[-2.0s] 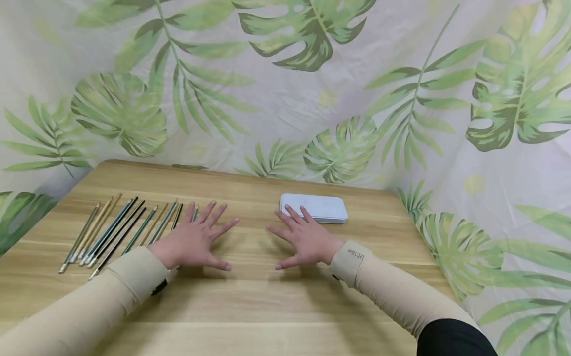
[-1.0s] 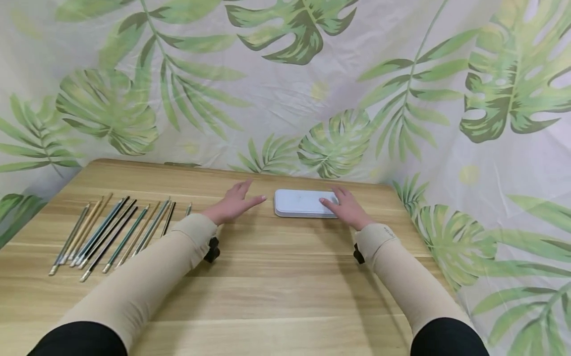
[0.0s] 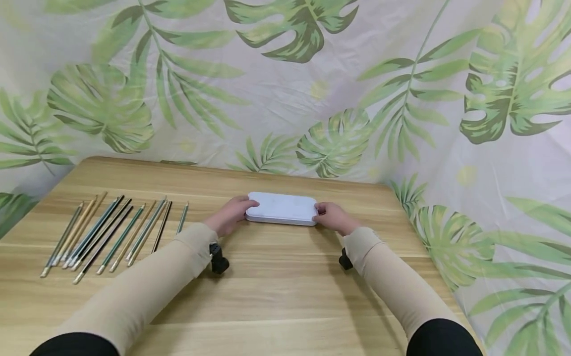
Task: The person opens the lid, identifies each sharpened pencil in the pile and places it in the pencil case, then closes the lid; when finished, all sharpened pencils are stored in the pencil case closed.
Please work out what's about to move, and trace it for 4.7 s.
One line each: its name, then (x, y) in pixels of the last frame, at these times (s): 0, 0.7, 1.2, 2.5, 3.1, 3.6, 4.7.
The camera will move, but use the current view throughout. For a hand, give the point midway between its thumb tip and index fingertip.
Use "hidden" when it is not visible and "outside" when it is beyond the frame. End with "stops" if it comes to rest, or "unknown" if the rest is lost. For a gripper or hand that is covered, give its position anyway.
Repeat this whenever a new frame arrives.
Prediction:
pale blue pencil case: (282, 209) (260, 229) (255, 237) (258, 241) (261, 234) (259, 233) (247, 229)
left hand: (244, 201) (221, 227) (218, 234) (216, 236) (217, 239) (215, 243) (210, 241)
right hand: (304, 211) (287, 235) (270, 239) (248, 225) (263, 196) (279, 199) (272, 237)

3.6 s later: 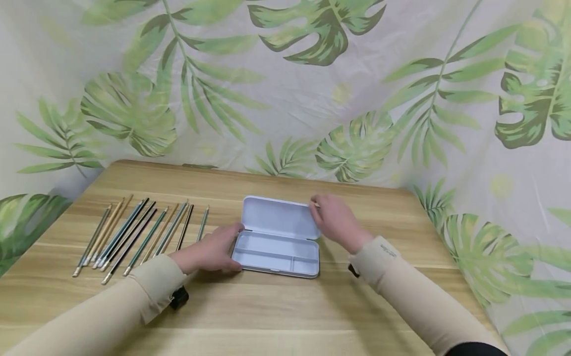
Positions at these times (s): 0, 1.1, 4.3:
pale blue pencil case: (278, 238) (267, 234) (263, 234)
gray-green pencil: (93, 239) (93, 239) (101, 201)
left hand: (235, 247) (229, 244) (105, 183)
right hand: (299, 204) (292, 243) (283, 247)

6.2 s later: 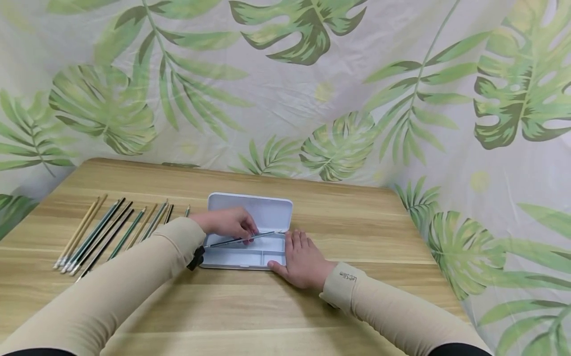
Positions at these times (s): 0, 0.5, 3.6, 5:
yellow pencil: (77, 232) (77, 232) (64, 232) (224, 207)
left hand: (243, 236) (228, 220) (64, 211) (220, 203)

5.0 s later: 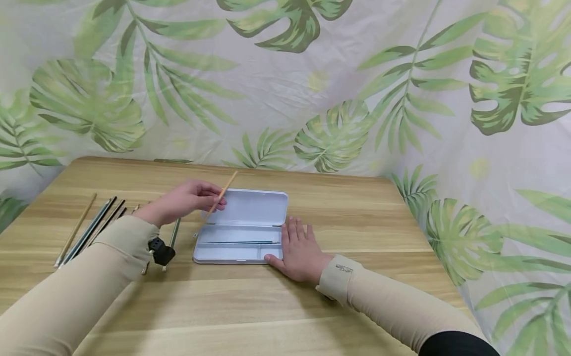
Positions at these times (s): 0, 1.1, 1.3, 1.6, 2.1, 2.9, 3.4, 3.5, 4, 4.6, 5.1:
yellow pencil: (217, 202) (242, 234) (240, 240) stops
teal pencil: (87, 232) (87, 232) (87, 232) (87, 232) (87, 232) (87, 232) (87, 232) (87, 232) (87, 232) (94, 234) (94, 222)
left hand: (212, 197) (239, 234) (240, 234) (233, 225) (158, 199) (80, 206) (86, 212) (86, 212) (88, 215) (96, 223) (93, 203)

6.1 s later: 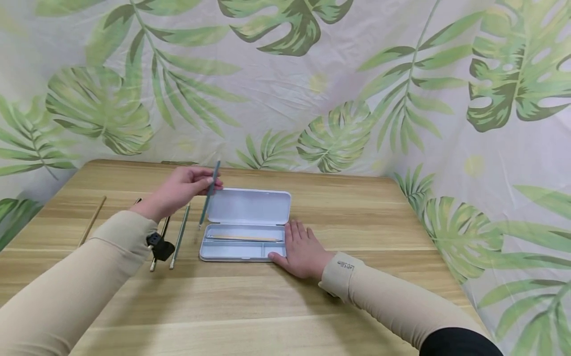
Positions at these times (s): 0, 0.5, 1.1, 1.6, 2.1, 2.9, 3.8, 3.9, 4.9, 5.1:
teal pencil: (210, 194) (236, 214) (243, 228) (246, 236) stops
left hand: (208, 178) (243, 203) (250, 224) (252, 236) (233, 215) (121, 201) (132, 218) (133, 218) (136, 219) (131, 214)

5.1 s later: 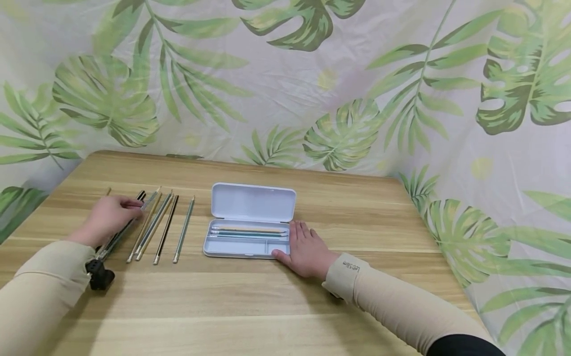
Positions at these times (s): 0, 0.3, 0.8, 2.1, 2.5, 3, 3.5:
teal pencil: (130, 222) (127, 215) (159, 196) (244, 211) (249, 218) (251, 231) (251, 231)
left hand: (135, 207) (133, 200) (158, 183) (243, 206) (248, 217) (249, 224) (208, 199)

